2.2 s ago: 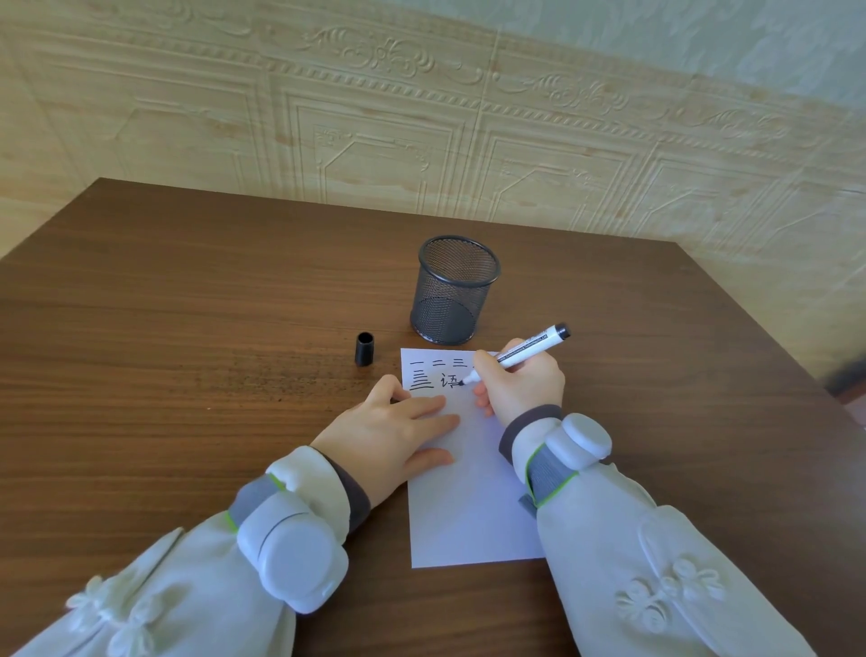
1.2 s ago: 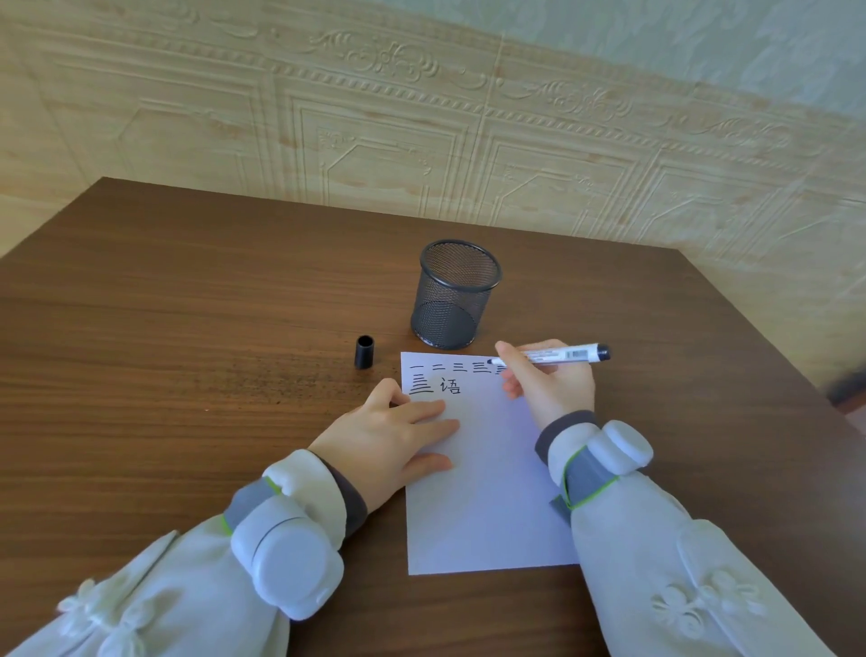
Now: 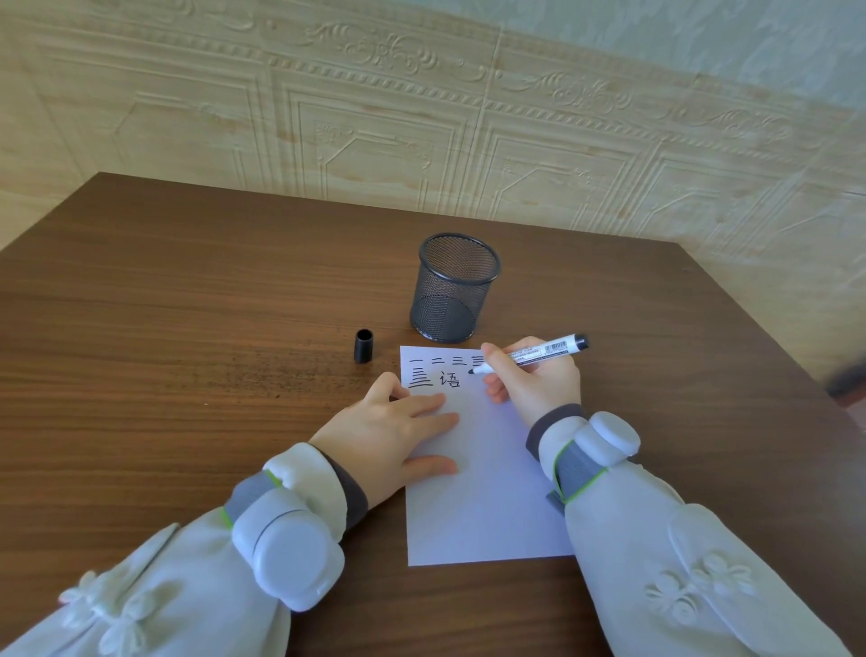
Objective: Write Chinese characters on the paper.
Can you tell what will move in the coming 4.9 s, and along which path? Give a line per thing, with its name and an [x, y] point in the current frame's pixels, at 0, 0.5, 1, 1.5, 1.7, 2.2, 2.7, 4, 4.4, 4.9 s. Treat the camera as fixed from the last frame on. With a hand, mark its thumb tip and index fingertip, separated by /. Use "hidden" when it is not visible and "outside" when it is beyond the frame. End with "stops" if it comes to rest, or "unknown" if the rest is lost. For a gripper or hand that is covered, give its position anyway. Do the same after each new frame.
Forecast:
white marker pen with black end: [530, 355] [530, 358] [530, 358] [539, 355] [535, 356] [538, 355] [535, 356] [570, 353] [563, 354] [562, 353]
right hand: [487, 347]/[494, 364] [491, 353]/[496, 370] [496, 360]/[500, 375] [502, 350]/[504, 368] [500, 350]/[501, 370] [503, 355]/[505, 372] [500, 353]/[501, 371] [519, 343]/[527, 353] [523, 342]/[530, 366] [526, 350]/[525, 367]

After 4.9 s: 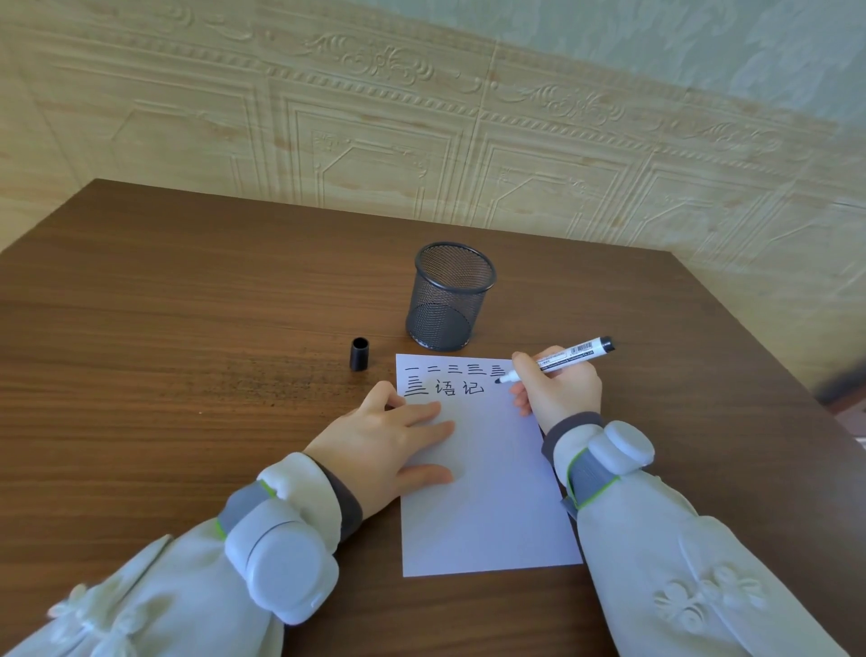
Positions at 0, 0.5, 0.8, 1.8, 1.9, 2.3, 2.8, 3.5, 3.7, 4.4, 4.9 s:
white marker pen with black end: [556, 362] [558, 361] [557, 361] [553, 363] [554, 363] [553, 364] [554, 362] [552, 362] [558, 362] [578, 351] [507, 358]
left hand: [455, 462]/[464, 408] [455, 461]/[464, 406] [456, 460]/[465, 406] [454, 463]/[464, 408] [454, 464]/[464, 409] [454, 462]/[466, 409] [454, 462]/[463, 407] [454, 463]/[465, 408] [455, 464]/[467, 407] [465, 514]/[463, 405] [470, 499]/[446, 420]
right hand: [521, 358]/[520, 375] [522, 360]/[519, 375] [523, 361]/[520, 380] [521, 366]/[525, 384] [521, 366]/[527, 384] [518, 366]/[518, 382] [521, 367]/[522, 382] [520, 367]/[523, 385] [526, 365]/[531, 383] [538, 340]/[538, 364] [468, 345]/[470, 373]

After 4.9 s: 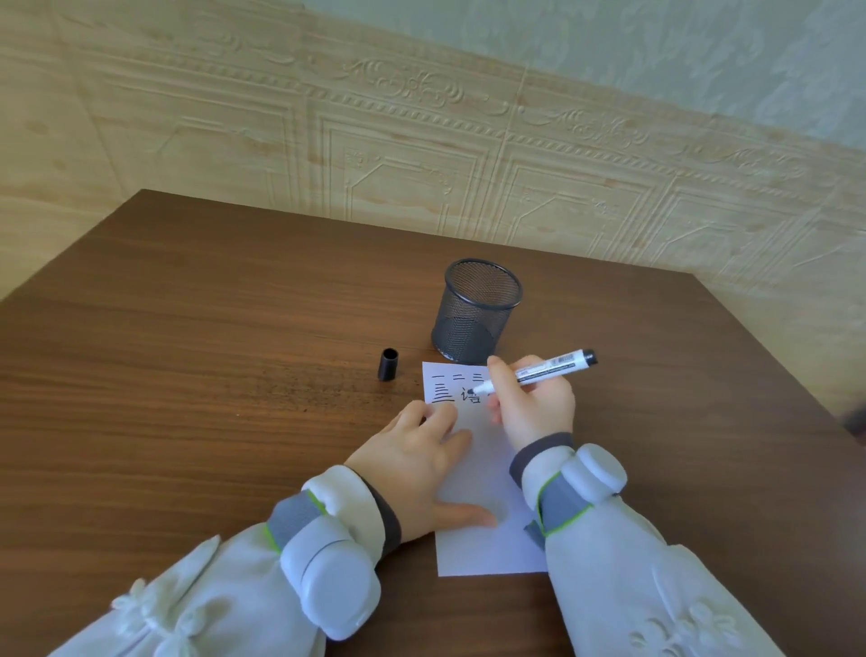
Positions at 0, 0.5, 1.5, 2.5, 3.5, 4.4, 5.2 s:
white marker pen with black end: [533, 374] [504, 385] [499, 385] [507, 384] [507, 385] [544, 375] [534, 390]
right hand: [494, 360]/[497, 387] [457, 377]/[473, 398] [462, 385]/[469, 404] [472, 384]/[475, 402] [473, 388]/[475, 405] [504, 355]/[511, 383] [493, 386]/[502, 402]

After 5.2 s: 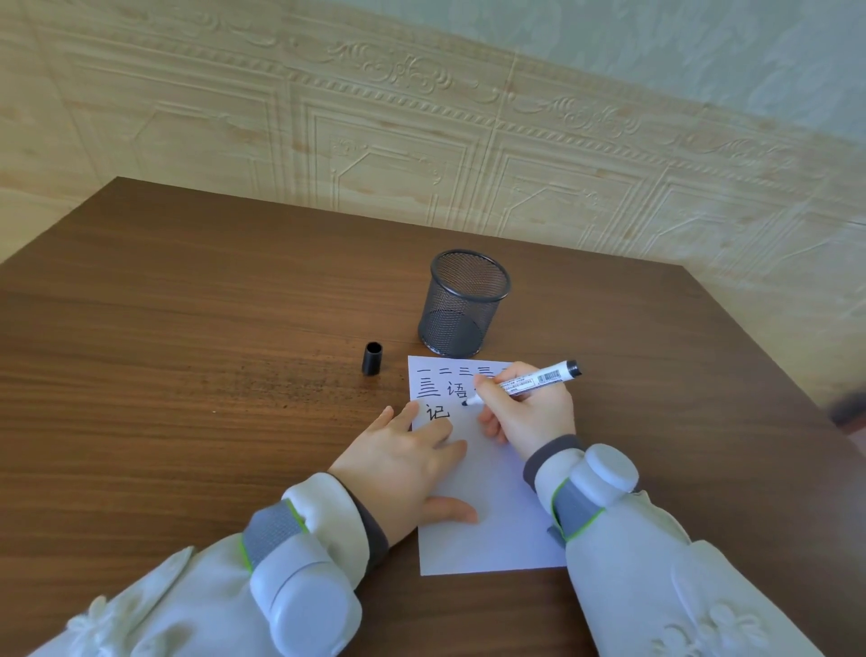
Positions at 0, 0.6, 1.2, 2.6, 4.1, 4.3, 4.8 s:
white marker pen with black end: [522, 385] [523, 383] [530, 382] [532, 382] [551, 382] stops
right hand: [481, 381]/[489, 397] [484, 386]/[491, 404] [492, 378]/[500, 400] [497, 391]/[501, 409] [516, 381]/[518, 403] [518, 387]/[522, 407] [525, 381]/[527, 400]

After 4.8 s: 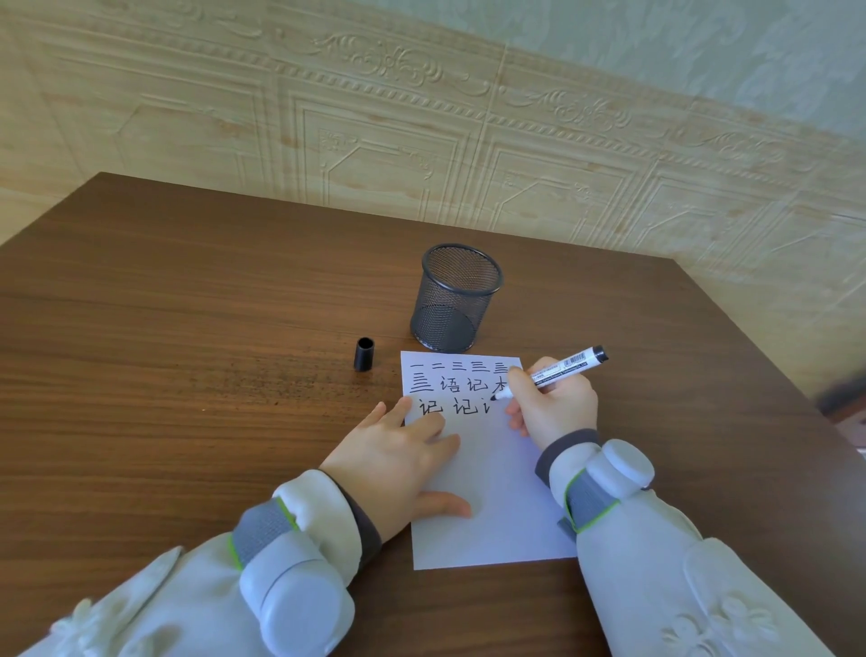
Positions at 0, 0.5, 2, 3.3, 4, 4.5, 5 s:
white marker pen with black end: [549, 375] [553, 376] [572, 379] stops
right hand: [517, 375]/[519, 394] [522, 376]/[524, 399] [533, 372]/[537, 396] [544, 376]/[545, 396] [545, 378]/[547, 398] [543, 379]/[543, 399] [540, 384]/[545, 406]

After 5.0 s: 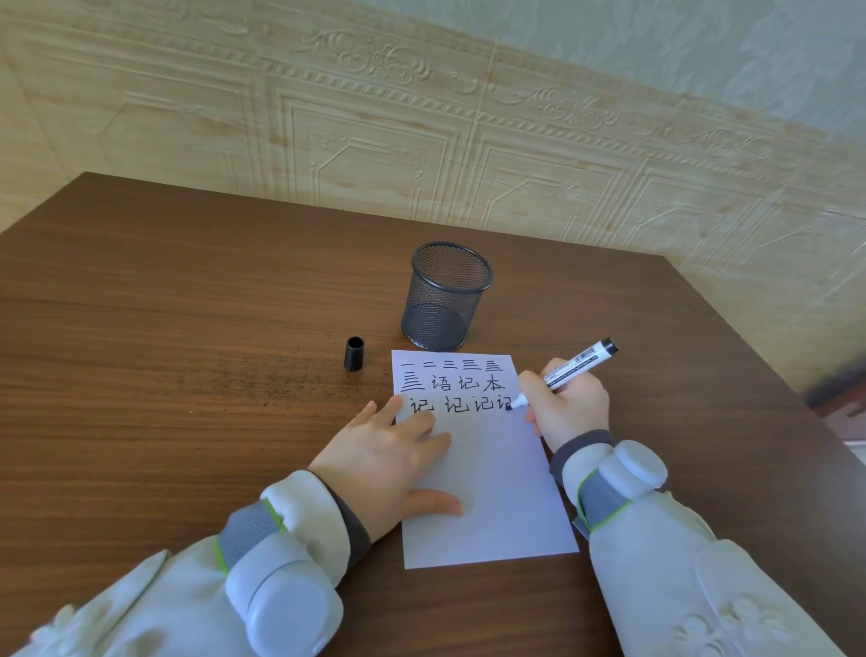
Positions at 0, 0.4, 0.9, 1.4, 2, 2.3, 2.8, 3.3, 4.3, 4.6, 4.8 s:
white marker pen with black end: [563, 375] [571, 373] [581, 373] [527, 362] [484, 383] [482, 385] [482, 385] [484, 385] [498, 382] stops
left hand: [463, 496]/[456, 423] [471, 503]/[456, 426] [470, 500]/[459, 424] [478, 474]/[408, 473] [470, 513]/[456, 428] [473, 505]/[418, 467] [463, 506]/[420, 433] [461, 503]/[414, 429] [462, 502]/[417, 425] stops
right hand: [531, 381]/[535, 402] [537, 376]/[538, 397] [552, 368]/[545, 385] [484, 354]/[489, 382] [438, 376]/[445, 399] [438, 380]/[449, 403] [443, 383]/[451, 410] [446, 390]/[460, 415] [463, 384]/[469, 406] [464, 386]/[471, 409] [461, 385]/[464, 410]

